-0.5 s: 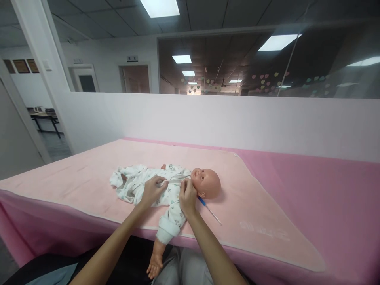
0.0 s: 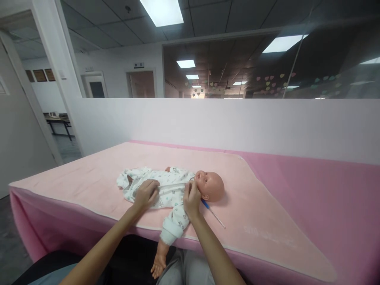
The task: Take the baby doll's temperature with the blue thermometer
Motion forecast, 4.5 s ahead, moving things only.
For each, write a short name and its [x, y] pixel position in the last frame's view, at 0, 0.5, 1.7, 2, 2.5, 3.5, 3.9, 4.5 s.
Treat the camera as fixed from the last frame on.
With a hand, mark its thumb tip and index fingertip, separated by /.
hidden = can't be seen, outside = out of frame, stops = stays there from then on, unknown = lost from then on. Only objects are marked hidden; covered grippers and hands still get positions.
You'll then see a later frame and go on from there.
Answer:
blue-capped thermometer: [213, 214] [213, 214] [213, 214] [213, 214] [213, 214] [216, 210] [187, 175] hidden
left hand: [156, 188]/[160, 187] [155, 185]/[156, 185] [158, 185]/[160, 184] [156, 188]/[160, 185] [156, 186]/[159, 185] [178, 168]/[179, 171] [176, 167]/[178, 169] [175, 161]/[178, 162]
right hand: [188, 183]/[186, 186] [187, 184]/[185, 186] [186, 184]/[185, 185] [186, 183]/[184, 185] [187, 183]/[185, 185] [229, 216]/[225, 222] [194, 176]/[193, 179] [187, 172]/[186, 172]

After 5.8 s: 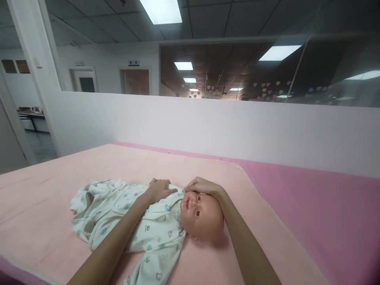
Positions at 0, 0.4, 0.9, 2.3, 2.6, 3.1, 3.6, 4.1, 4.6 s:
right hand: [185, 190]/[194, 195] [182, 191]/[180, 198] [181, 191]/[181, 199] [181, 191]/[182, 199] [181, 190]/[180, 195] [181, 190]/[189, 200] [181, 190]/[187, 200] [182, 189]/[181, 196] [183, 190]/[183, 197]

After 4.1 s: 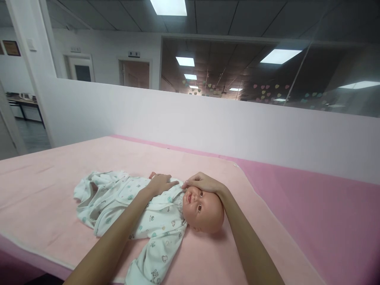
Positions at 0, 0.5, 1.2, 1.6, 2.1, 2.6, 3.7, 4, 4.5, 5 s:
blue-capped thermometer: hidden hidden hidden hidden hidden hidden [195, 159] [194, 160] [198, 226] [201, 241]
left hand: [178, 181]/[170, 185] [178, 182]/[170, 184] [176, 203]/[176, 197] [174, 179]/[172, 175] [173, 175]/[170, 173] [174, 176]/[171, 174] [175, 199]/[182, 193] [175, 204]/[179, 197] [177, 199]/[180, 194] [172, 202]/[181, 196]
right hand: [186, 182]/[184, 188] [187, 183]/[186, 190] [187, 183]/[188, 190] [187, 181]/[186, 187] [177, 186]/[175, 189] [181, 186]/[177, 188] [217, 158]/[212, 161] [217, 158]/[212, 160] [211, 208]/[205, 217] [213, 252]/[206, 244]

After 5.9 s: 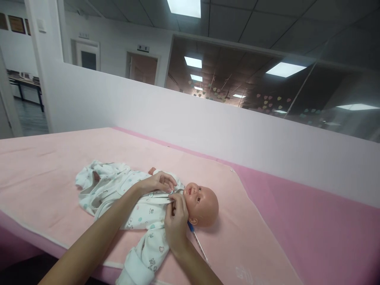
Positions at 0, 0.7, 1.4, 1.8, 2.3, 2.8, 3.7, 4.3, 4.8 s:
left hand: [171, 192]/[176, 185] [169, 197]/[173, 190] [161, 210]/[177, 195] [166, 207]/[182, 190] [168, 196]/[178, 187] [167, 197]/[171, 188] [167, 197]/[168, 194] [167, 198]/[166, 196] [165, 200]/[165, 196]

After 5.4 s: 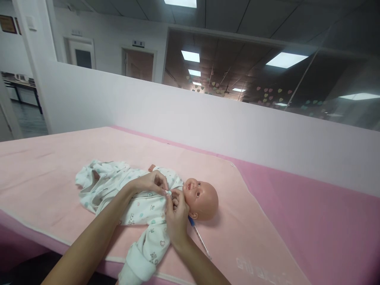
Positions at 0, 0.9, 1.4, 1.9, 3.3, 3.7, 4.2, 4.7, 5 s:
left hand: [166, 195]/[167, 192] [169, 192]/[170, 188] [169, 191]/[172, 189] [170, 191]/[174, 189] [166, 187]/[170, 187] [148, 199]/[157, 191] [148, 197]/[154, 192] [147, 195]/[157, 190] [147, 194]/[153, 192]
right hand: [169, 195]/[169, 192] [170, 195]/[167, 196] [173, 192]/[169, 192] [171, 195]/[172, 192] [172, 196]/[168, 193] [155, 195]/[148, 185] [156, 193]/[151, 192] [158, 190]/[153, 189] [158, 190]/[153, 189]

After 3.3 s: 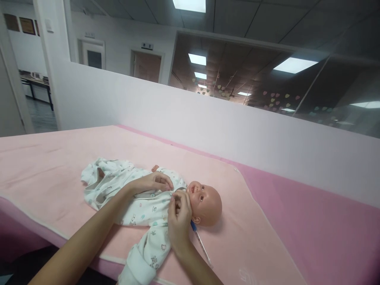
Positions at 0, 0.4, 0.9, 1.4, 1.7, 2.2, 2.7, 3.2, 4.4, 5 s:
white patterned baby onesie: [148, 207] [140, 208] [141, 208] [142, 208] [141, 208] [141, 207] [140, 207] [141, 207] [136, 209] [136, 208]
left hand: [169, 189]/[173, 189] [151, 200]/[160, 192] [151, 198]/[157, 193] [150, 196]/[160, 191] [150, 194]/[156, 193] [155, 189]/[158, 188] [154, 189]/[159, 190] [153, 191]/[158, 190] [135, 195]/[141, 191] [136, 193]/[141, 193]
right hand: [175, 198]/[171, 195] [157, 196]/[152, 185] [159, 194]/[154, 193] [161, 192]/[156, 190] [161, 191]/[156, 190] [159, 192]/[155, 190] [157, 193]/[155, 187] [158, 194]/[155, 188] [141, 192]/[139, 193] [141, 192]/[139, 192]

